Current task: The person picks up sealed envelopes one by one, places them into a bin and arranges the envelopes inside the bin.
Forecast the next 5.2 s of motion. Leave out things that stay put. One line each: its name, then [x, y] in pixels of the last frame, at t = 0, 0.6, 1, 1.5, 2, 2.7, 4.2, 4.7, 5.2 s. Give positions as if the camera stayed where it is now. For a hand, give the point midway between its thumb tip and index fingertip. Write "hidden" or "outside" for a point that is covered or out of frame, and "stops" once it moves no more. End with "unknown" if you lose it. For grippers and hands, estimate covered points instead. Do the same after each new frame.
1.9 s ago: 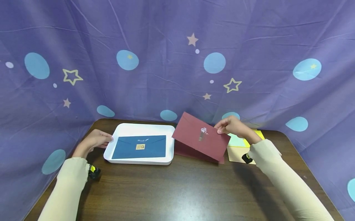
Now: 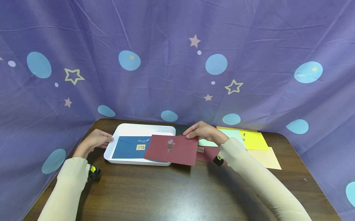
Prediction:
maroon envelope: [171, 149] [171, 150] [169, 149] [162, 148] [155, 149] [148, 148] [139, 147] stops
right hand: [181, 136] [189, 140] [188, 138] [180, 134] [174, 135] [167, 135] [158, 133] [159, 137] [159, 138]

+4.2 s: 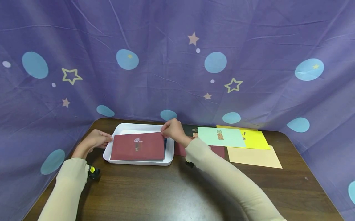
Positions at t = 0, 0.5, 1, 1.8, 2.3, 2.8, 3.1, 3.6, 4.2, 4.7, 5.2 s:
right hand: [157, 133] [159, 137] [159, 137] [160, 138] [161, 138] [161, 136] [167, 132] [184, 127] [204, 129] [213, 130] [219, 131]

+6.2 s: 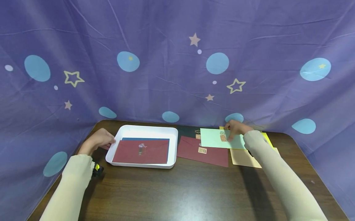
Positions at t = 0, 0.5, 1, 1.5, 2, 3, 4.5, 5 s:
bright yellow envelope: [267, 139] [267, 139] [267, 139] [267, 139] [253, 151] [259, 153] stops
right hand: [223, 135] [224, 137] [224, 139] [223, 137] [226, 139] [238, 138] [240, 138] [237, 137]

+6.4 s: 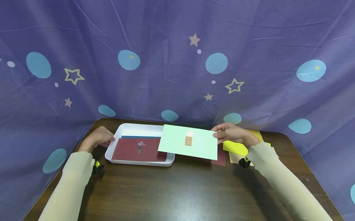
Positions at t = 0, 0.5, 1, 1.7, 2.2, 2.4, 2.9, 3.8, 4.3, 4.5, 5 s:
mint green envelope: [189, 142] [179, 147] [175, 148] [165, 149] [161, 147] [159, 147] [154, 147] [144, 148] [142, 149] stops
bright yellow envelope: [239, 148] [253, 145] [249, 146] stops
right hand: [208, 136] [198, 139] [192, 138] [182, 138] [178, 138] [176, 138] [173, 140] [165, 140] [163, 143] stops

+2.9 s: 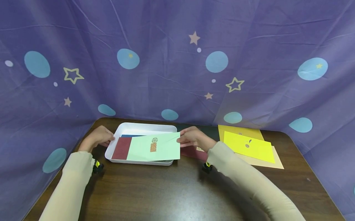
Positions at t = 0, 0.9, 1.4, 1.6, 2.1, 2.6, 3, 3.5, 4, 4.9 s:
mint green envelope: [154, 147] [144, 147] [142, 148] stops
right hand: [173, 139] [165, 140] [163, 142] [163, 142] [164, 144] [164, 145] [164, 144] [162, 144] [163, 142] [185, 133]

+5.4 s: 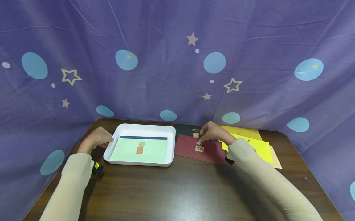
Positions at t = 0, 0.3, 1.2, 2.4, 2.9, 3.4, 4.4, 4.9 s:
bright yellow envelope: [251, 145] [251, 145] [251, 145] [251, 145] [251, 145] [261, 144] [234, 142] [270, 148]
right hand: [196, 138] [202, 141] [209, 146] [209, 148] [209, 150] [211, 149] [213, 140] [212, 136]

